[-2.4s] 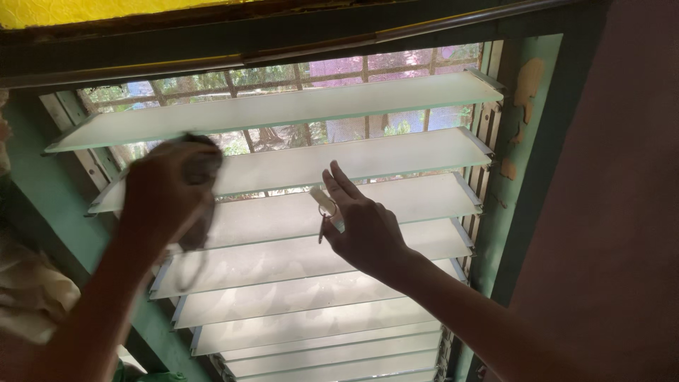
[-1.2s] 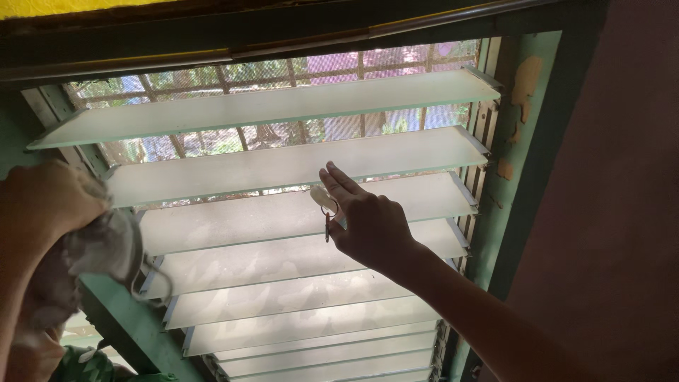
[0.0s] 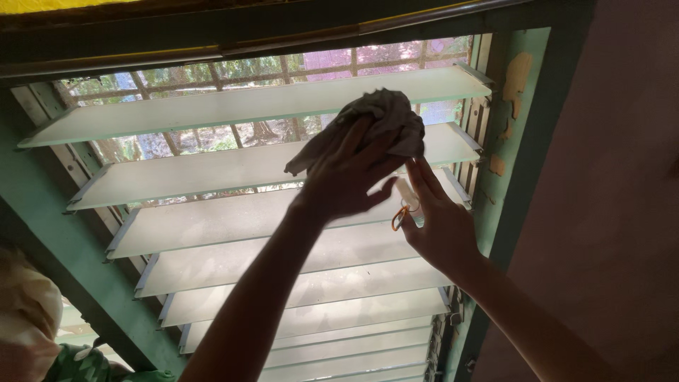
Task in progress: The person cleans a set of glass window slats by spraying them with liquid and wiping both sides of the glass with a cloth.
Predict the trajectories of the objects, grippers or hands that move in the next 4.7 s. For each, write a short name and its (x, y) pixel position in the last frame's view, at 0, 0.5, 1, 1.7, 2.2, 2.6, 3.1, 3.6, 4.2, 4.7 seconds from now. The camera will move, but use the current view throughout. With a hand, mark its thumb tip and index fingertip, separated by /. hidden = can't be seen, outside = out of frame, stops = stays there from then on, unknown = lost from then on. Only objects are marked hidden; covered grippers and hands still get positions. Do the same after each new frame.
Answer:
dark grey cloth: (369, 125) (348, 146) (339, 138) (107, 159) (304, 151) (421, 205) (425, 189) (434, 182) stops
small spray bottle with orange carabiner: (411, 201) (415, 198) (414, 199) (416, 199) (469, 193) (492, 196) (471, 194) stops
left hand: (396, 179)/(411, 153) (391, 159)/(387, 127) (372, 145)/(369, 125) (133, 173)/(113, 152) (329, 150)/(326, 145) (423, 208)/(415, 183) (380, 162)/(401, 148) (406, 157)/(431, 144) stops
right hand: (403, 218)/(410, 158) (408, 217)/(407, 155) (412, 216)/(409, 156) (413, 217)/(408, 154) (452, 207)/(476, 146) (469, 203)/(485, 144) (458, 209)/(454, 156) (458, 207)/(448, 161) (450, 206)/(449, 154) (449, 210)/(451, 154)

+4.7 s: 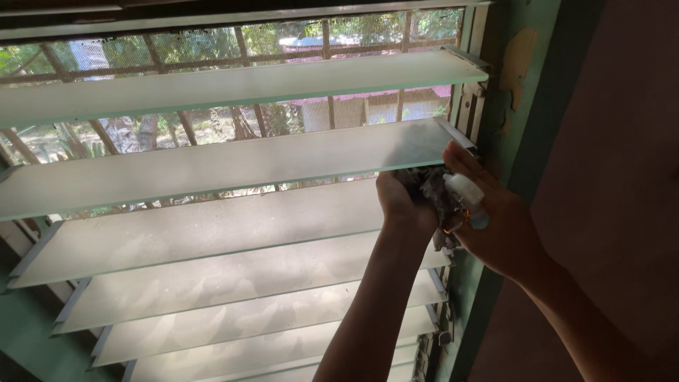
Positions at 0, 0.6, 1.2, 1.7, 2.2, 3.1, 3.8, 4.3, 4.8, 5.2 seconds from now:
dark grey cloth: (426, 184) (428, 182) (243, 203) (195, 207) (430, 183) (165, 212) (70, 225) (402, 190) (313, 194) (129, 216)
left hand: (394, 152)/(420, 137) (394, 154)/(421, 136) (204, 172)/(228, 154) (138, 184)/(161, 156) (392, 156)/(424, 139) (99, 195)/(122, 176) (72, 190)/(94, 188) (360, 160)/(388, 134) (278, 169)/(304, 155) (53, 193)/(79, 174)
right hand: (446, 218)/(449, 152) (450, 221)/(451, 151) (466, 226)/(454, 152) (462, 223)/(454, 150) (452, 216)/(453, 151) (465, 223)/(456, 149) stops

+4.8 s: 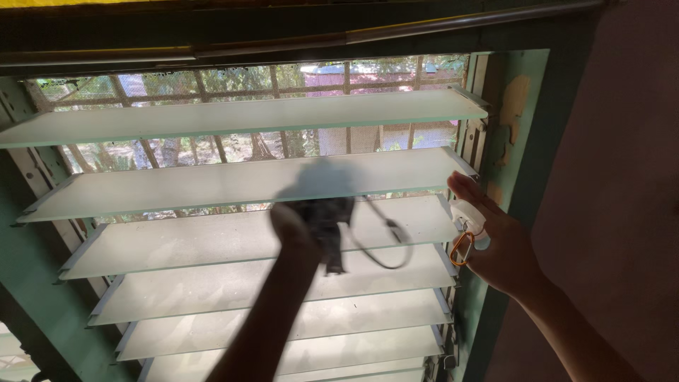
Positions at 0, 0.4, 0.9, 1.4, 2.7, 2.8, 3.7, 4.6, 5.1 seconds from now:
dark grey cloth: (324, 209) (162, 221) (83, 248) (193, 241) (157, 246) (142, 250) (45, 277) (72, 273) (92, 241)
small spray bottle with orange carabiner: (472, 224) (469, 220) (468, 220) (480, 258) (409, 279) (398, 278) (226, 292) (294, 304) (406, 276)
left hand: (294, 185)/(317, 174) (102, 197)/(126, 183) (35, 226)/(58, 214) (227, 265)/(205, 232) (193, 276)/(185, 238) (178, 278)/(170, 241) (75, 290)/(52, 265) (89, 284)/(60, 249) (128, 246)/(103, 219)
right hand: (461, 241)/(452, 177) (459, 243)/(449, 177) (466, 249)/(449, 177) (453, 260)/(448, 234) (382, 282)/(389, 270) (366, 285)/(376, 272) (207, 314)/(226, 292) (281, 319)/(281, 265) (402, 289)/(412, 231)

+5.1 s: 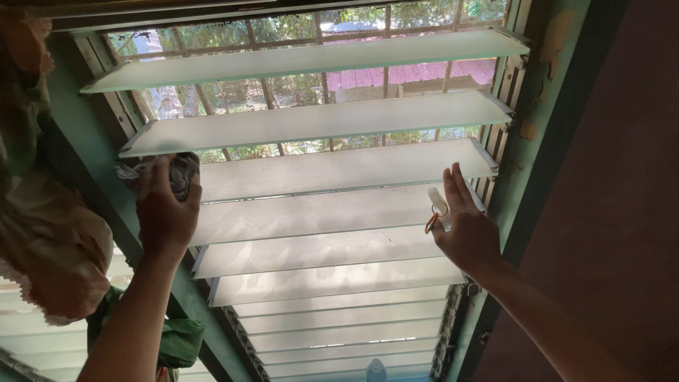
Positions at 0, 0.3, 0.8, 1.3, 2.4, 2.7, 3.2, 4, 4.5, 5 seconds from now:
dark grey cloth: (168, 173) (166, 166) (171, 171) (329, 165) (166, 179) (162, 180) (277, 174) (177, 168) (174, 169) (332, 163)
left hand: (195, 178)/(174, 153) (193, 170)/(171, 143) (196, 178)/(177, 154) (356, 177)/(350, 153) (193, 193)/(185, 171) (189, 189)/(181, 168) (304, 183)/(301, 163) (204, 171)/(196, 155) (209, 169)/(194, 156) (372, 157)/(349, 137)
right hand: (436, 222)/(449, 168) (439, 223)/(452, 168) (444, 226)/(454, 170) (444, 227)/(454, 172) (450, 230)/(452, 172) stops

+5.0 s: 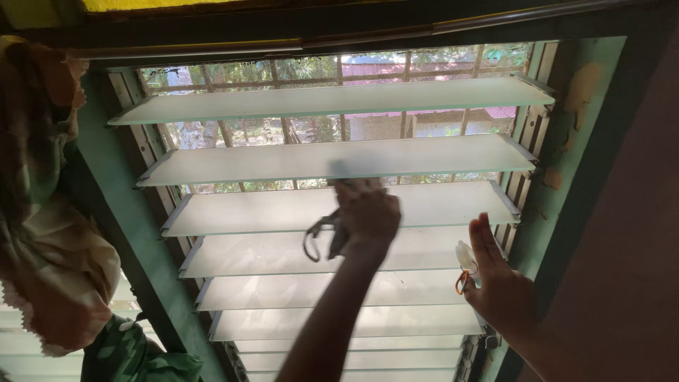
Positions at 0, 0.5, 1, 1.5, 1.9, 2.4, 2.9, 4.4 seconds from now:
dark grey cloth: (348, 199) (452, 201) (398, 195) (270, 200) (410, 197) (448, 200) (474, 207) (429, 260)
small spray bottle with orange carabiner: (468, 261) (474, 268) (472, 263) (493, 265) (497, 262) (496, 264) (510, 274) (508, 262)
left hand: (389, 195)/(367, 175) (508, 197)/(500, 179) (426, 199)/(427, 188) (305, 204)/(293, 184) (443, 206)/(438, 187) (487, 200)/(489, 191) (514, 240)/(506, 229) (395, 250)/(406, 227)
right hand: (469, 281)/(474, 217) (469, 279)/(476, 229) (477, 280)/(476, 223) (490, 284)/(502, 220) (494, 282)/(498, 218) (500, 285)/(499, 222) (504, 280)/(522, 225) (495, 275)/(503, 218)

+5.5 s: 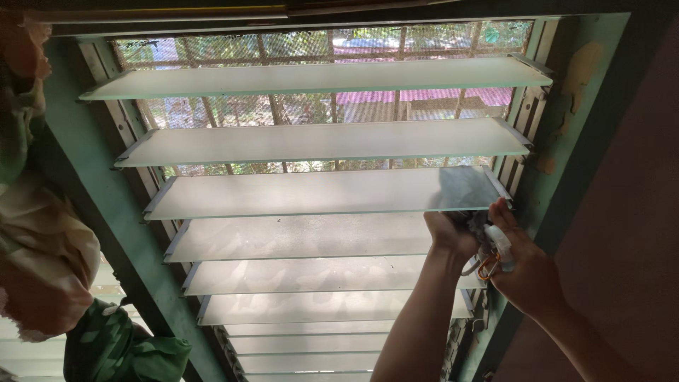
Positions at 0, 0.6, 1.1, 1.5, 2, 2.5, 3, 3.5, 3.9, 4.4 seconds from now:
dark grey cloth: (465, 204) (458, 205) (348, 211) (236, 214) (201, 214) (315, 205) (430, 200) (462, 205) (367, 210) (203, 217)
left hand: (443, 191)/(471, 177) (431, 185)/(449, 176) (314, 201)/(329, 196) (198, 211)/(215, 196) (161, 211)/(175, 188) (284, 205)/(295, 181) (399, 187)/(416, 170) (434, 190)/(460, 176) (326, 205)/(352, 194) (166, 217)/(184, 195)

